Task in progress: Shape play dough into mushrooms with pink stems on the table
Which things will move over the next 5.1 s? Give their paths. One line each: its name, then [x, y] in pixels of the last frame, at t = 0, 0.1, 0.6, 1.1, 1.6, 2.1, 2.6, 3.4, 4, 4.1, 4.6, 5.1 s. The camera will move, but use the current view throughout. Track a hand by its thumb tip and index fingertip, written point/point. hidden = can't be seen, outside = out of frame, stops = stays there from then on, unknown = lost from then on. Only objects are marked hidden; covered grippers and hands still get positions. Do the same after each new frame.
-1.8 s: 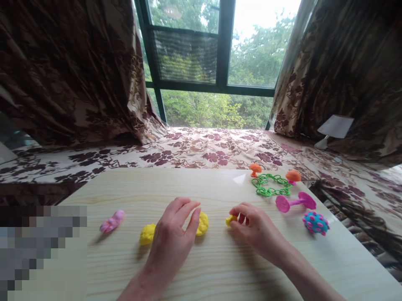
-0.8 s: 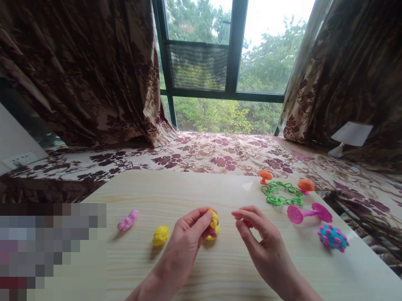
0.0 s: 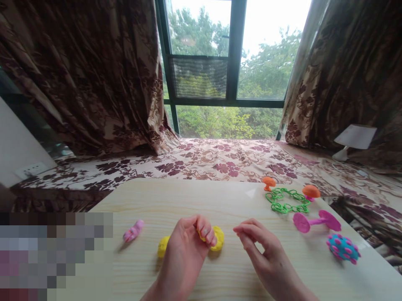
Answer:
small yellow dough piece: [203, 237] [206, 236] [221, 231] [169, 211] [155, 241] stops
pink dough lump: [133, 231] [133, 231] [133, 231] [133, 231] [134, 231] [219, 261] [226, 263] [214, 297] [143, 230] [138, 231] [144, 228] [144, 228]
pink dough stem piece: hidden hidden hidden hidden hidden hidden hidden [245, 291] [232, 249] [233, 252] [241, 224] [234, 227]
left hand: [201, 218]/[197, 233] [196, 218]/[189, 243] [209, 217]/[222, 217] [173, 218]/[171, 212] [136, 233]/[145, 225] [213, 255]/[225, 253] [232, 260]/[238, 267] [219, 288]/outside [149, 228]/[150, 224] [148, 226]/[150, 218] [236, 215]/[240, 213] [234, 217]/[242, 221]
right hand: [243, 235]/[235, 236] [242, 236]/[235, 237] [237, 246]/[230, 238] [241, 245]/[232, 239] [240, 249]/[232, 240] [234, 275]/[229, 242] [236, 278]/[227, 272] [249, 283]/[246, 280] [234, 245]/[227, 242] [233, 244]/[226, 244] [245, 228]/[241, 220] [243, 232]/[238, 225]

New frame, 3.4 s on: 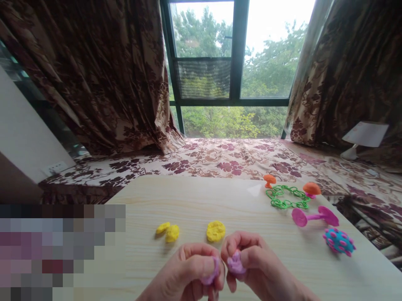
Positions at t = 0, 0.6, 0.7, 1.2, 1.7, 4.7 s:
pink dough lump: [212, 270] [152, 220] [147, 220] [152, 218] stops
pink dough stem piece: [236, 264] [229, 235] [231, 238] [237, 213] [231, 216] hidden
left hand: [215, 259]/[215, 276] [157, 216]/[158, 214] [156, 213]/[158, 207] [233, 205]/[237, 204] [232, 208]/[239, 212] [207, 228]/[219, 211]
right hand: [241, 258]/[238, 255] [231, 231]/[225, 230] [231, 231]/[225, 231] [241, 216]/[237, 210] [239, 220]/[235, 215] [264, 256]/[245, 234]

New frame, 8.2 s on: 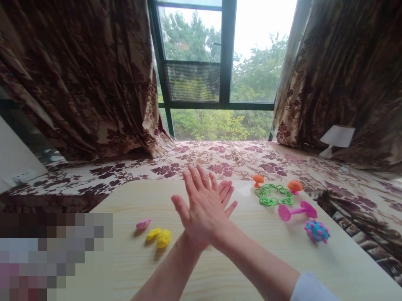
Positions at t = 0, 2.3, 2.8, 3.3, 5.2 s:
right hand: [185, 195]/[191, 172] outside/[170, 225] outside/[163, 227] [176, 260]/[178, 221] [259, 287]/[250, 281]

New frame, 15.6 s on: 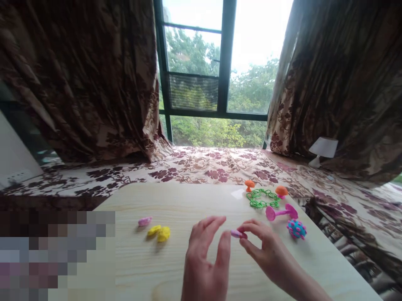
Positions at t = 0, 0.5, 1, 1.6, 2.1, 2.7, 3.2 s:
pink dough stem piece: [237, 234] [220, 206] [217, 213] [217, 230] [216, 225] stops
left hand: [224, 234]/[224, 217] [217, 195]/[223, 202] [214, 209]/[218, 208] [202, 220]/[206, 216] [205, 219]/[207, 219] [208, 224]/[212, 226] [211, 222]/[214, 225]
right hand: [243, 237]/[238, 233] [222, 209]/[220, 208] [220, 217]/[218, 215] [221, 233]/[220, 233] [219, 227]/[215, 224] [218, 226]/[214, 221] [217, 227]/[213, 222]

